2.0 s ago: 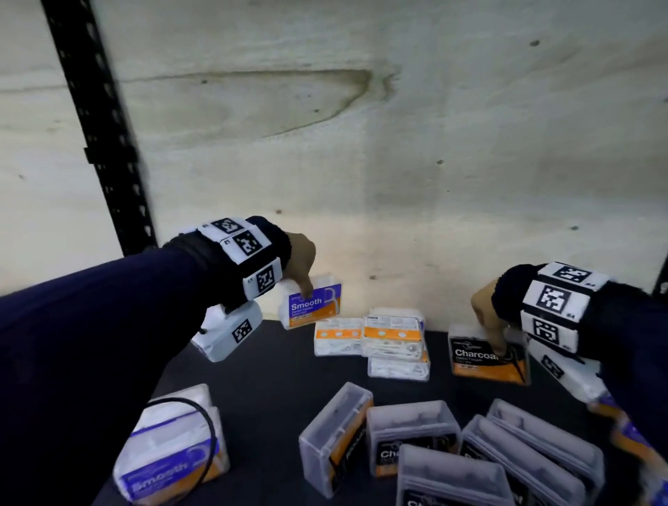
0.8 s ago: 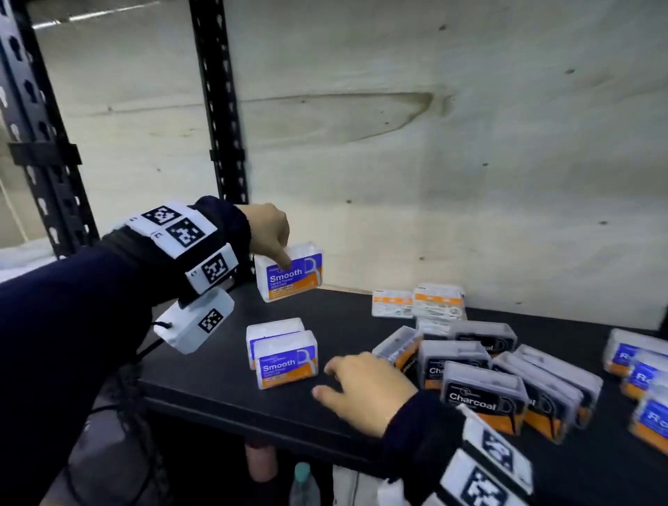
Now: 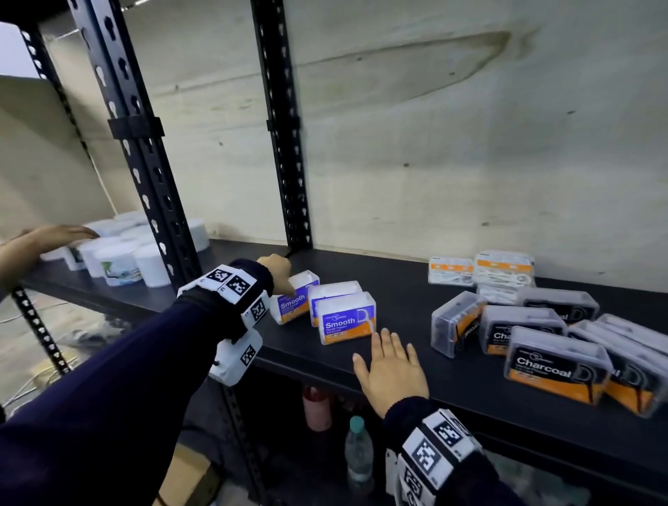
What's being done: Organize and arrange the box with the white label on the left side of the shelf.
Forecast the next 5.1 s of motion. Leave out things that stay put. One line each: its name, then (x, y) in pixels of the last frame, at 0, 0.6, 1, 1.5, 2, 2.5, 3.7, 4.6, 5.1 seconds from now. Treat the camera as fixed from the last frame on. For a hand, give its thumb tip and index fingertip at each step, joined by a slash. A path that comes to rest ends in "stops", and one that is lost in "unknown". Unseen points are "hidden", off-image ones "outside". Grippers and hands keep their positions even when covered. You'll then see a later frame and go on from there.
Smooth floss pick box: (451, 271) (451, 271) (451, 271) (451, 269) (457, 272) (450, 277) (449, 247) (573, 257) (603, 269)
blue Round floss box: (504, 268) (504, 268) (504, 268) (505, 265) (515, 258) (518, 252) (572, 240) outside outside
left hand: (296, 293)/(280, 285) (344, 237)/(344, 226) (438, 201)/(440, 197) (446, 256)/(455, 234) (461, 265)/(465, 244) (456, 276)/(450, 255) (448, 240)/(452, 228) (575, 245)/(582, 231) (596, 260)/(606, 244)
right hand: (357, 352)/(376, 328) (434, 354)/(433, 338) (510, 217)/(497, 201) (518, 270)/(504, 244) (530, 247)/(525, 252) (515, 254)/(514, 252) (574, 245)/(566, 230) outside outside

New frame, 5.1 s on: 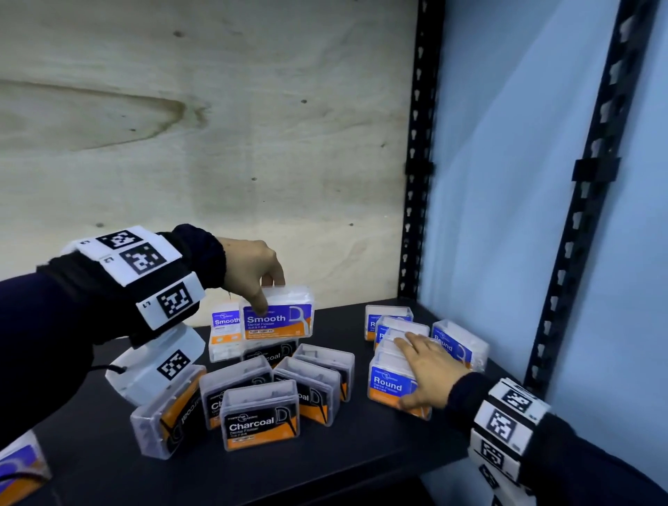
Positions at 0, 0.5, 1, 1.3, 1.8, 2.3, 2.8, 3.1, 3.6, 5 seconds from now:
Smooth floss pick box: (277, 315) (262, 318) (69, 379) outside outside outside outside outside outside outside
Smooth floss pick box: (227, 345) (227, 345) (227, 345) (227, 345) (227, 345) (227, 345) (227, 345) (227, 345) (227, 345) (287, 326)
blue Round floss box: (399, 384) (396, 371) (381, 369) stops
left hand: (270, 309)/(281, 291) (257, 312)/(267, 290) (49, 377)/(77, 343) outside outside outside/(2, 422) outside outside (93, 350)/(103, 328) (223, 317)/(227, 299)
right hand: (392, 401)/(391, 329) (380, 391)/(386, 320) outside/(88, 458) outside/(64, 480) outside/(76, 472) unknown

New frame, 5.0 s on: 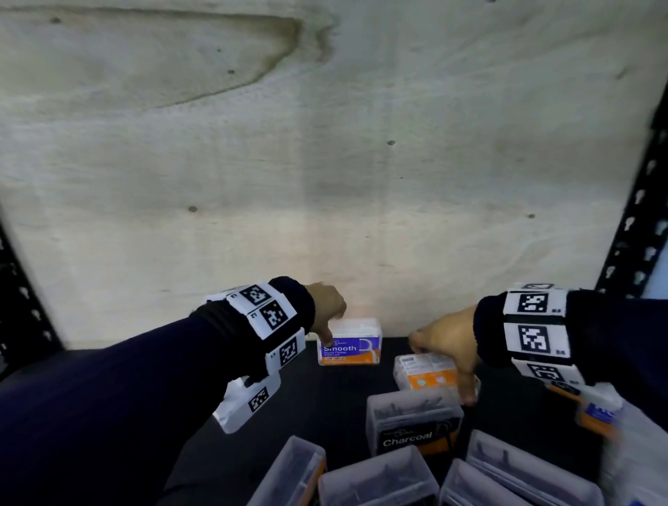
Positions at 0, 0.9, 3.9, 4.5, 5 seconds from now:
Smooth floss pick box: hidden hidden outside (77, 482) (82, 466)
Smooth floss pick box: (350, 343) (321, 354) outside stops
Smooth floss pick box: (430, 373) (435, 349) (106, 399) stops
left hand: (335, 341)/(337, 310) (315, 346)/(324, 319) outside outside (5, 451)/(49, 400)
right hand: (464, 399)/(420, 357) (450, 340)/(432, 320) (45, 467)/(71, 440) (125, 457)/(147, 421) (130, 444)/(154, 405)

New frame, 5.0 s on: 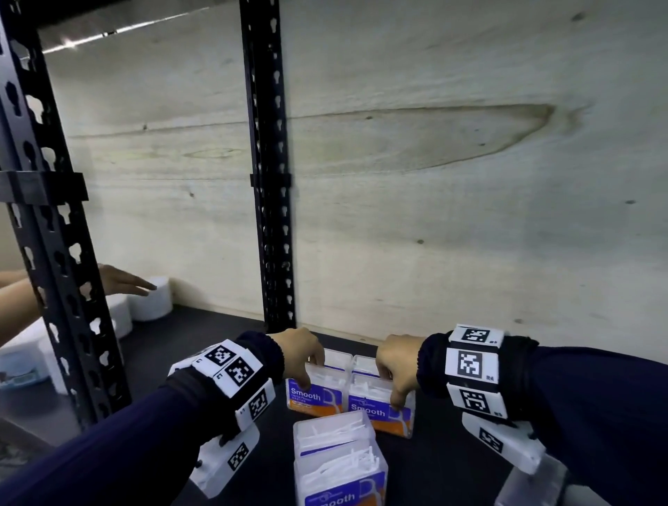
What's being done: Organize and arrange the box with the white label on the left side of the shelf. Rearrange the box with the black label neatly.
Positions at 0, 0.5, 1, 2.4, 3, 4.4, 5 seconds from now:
Smooth floss pick box: (316, 392) (312, 390) (315, 391) (318, 375) stops
Smooth floss pick box: (380, 407) (376, 403) (375, 404) (364, 387) (364, 387) (364, 387) hidden
Smooth floss pick box: (333, 432) (333, 432) (333, 432) (383, 429) (364, 426) (367, 427) hidden
Smooth floss pick box: (341, 478) (341, 478) (341, 478) (296, 417) (300, 412) (301, 405) (301, 405)
left hand: (311, 383)/(322, 359) (305, 389)/(326, 344) (301, 386)/(326, 344) (283, 409)/(299, 385) (292, 402)/(313, 379) (331, 387)/(354, 345) (552, 494)/(487, 461)
right hand: (388, 406)/(394, 384) (382, 402)/(376, 360) (386, 406)/(387, 376) (397, 423)/(389, 390) (389, 427)/(387, 403) (415, 370)/(412, 352) outside/(630, 413)

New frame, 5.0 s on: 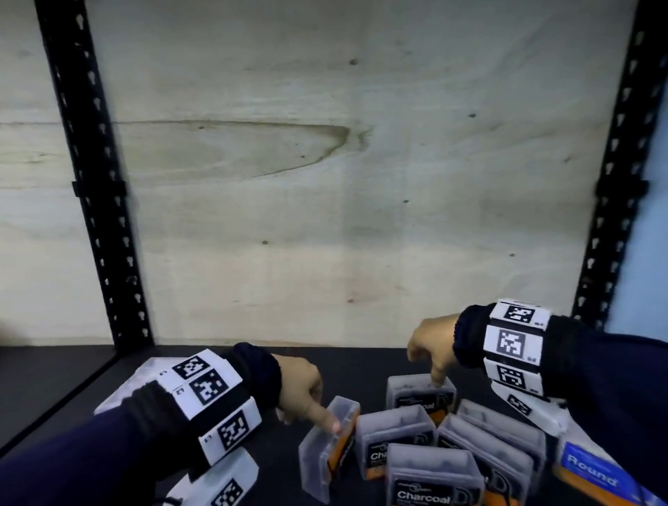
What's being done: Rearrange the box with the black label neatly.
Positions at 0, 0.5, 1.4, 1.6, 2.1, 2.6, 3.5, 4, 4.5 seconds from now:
black Charcoal floss box: (421, 395) (420, 392) (428, 380) (429, 381) (430, 380) (415, 376) (409, 366) stops
black Charcoal floss box: (329, 447) (319, 411) (354, 385) (376, 363) (343, 387) (345, 380) (358, 364) stops
black Charcoal floss box: (394, 436) (394, 436) (394, 436) (394, 436) (394, 436) (394, 436) (396, 436) (361, 403) (350, 391)
black Charcoal floss box: (504, 435) (504, 435) (504, 435) (504, 435) (504, 435) (504, 435) (506, 434) (439, 389) (415, 385)
left hand: (341, 427)/(307, 418) (312, 408)/(297, 396) (362, 372)/(365, 361) (374, 358)/(370, 337) (322, 397)/(319, 368) (331, 381)/(334, 357) (392, 426)/(389, 409) (348, 400)/(349, 377) (337, 386)/(345, 359)
right hand: (430, 382)/(407, 354) (425, 387)/(410, 370) (429, 382)/(424, 362) (429, 381)/(427, 360) (430, 380)/(431, 366) (417, 372)/(404, 352) (498, 435)/(483, 411) (438, 387)/(422, 364) (419, 385)/(402, 363)

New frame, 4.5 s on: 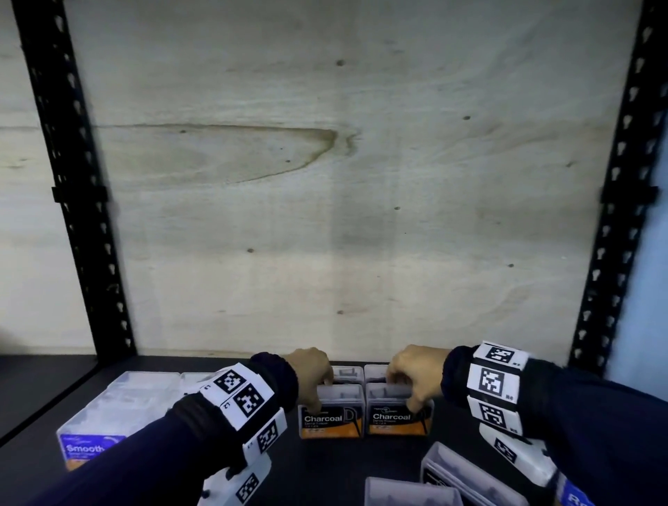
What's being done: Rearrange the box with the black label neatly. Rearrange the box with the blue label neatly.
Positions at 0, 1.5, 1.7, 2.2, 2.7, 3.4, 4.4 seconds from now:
black Charcoal floss box: (380, 373) (380, 373) (380, 373) (380, 373) (380, 373) (384, 390) (398, 393)
black Charcoal floss box: (345, 375) (345, 375) (345, 375) (345, 375) (345, 375) (347, 388) (353, 388)
black Charcoal floss box: (331, 412) (338, 422) (338, 422) (338, 422) (338, 422) (349, 415) (356, 416)
black Charcoal floss box: (412, 494) outside outside (330, 457) (330, 450) stops
black Charcoal floss box: (470, 478) (474, 501) (469, 497) (408, 452) stops
black Charcoal floss box: (399, 410) (403, 440) (403, 440) (403, 440) (403, 440) (391, 422) (419, 431)
left hand: (318, 406)/(330, 375) outside/(408, 465) outside/(393, 463) (312, 453)/(326, 420) (310, 445)/(330, 406) (320, 471)/(340, 369) (335, 467)/(350, 361)
right hand: (406, 406)/(390, 381) outside/(475, 462) (479, 505)/(474, 460) (424, 443)/(407, 411) (423, 454)/(403, 412) (412, 477)/(383, 369) (415, 449)/(396, 361)

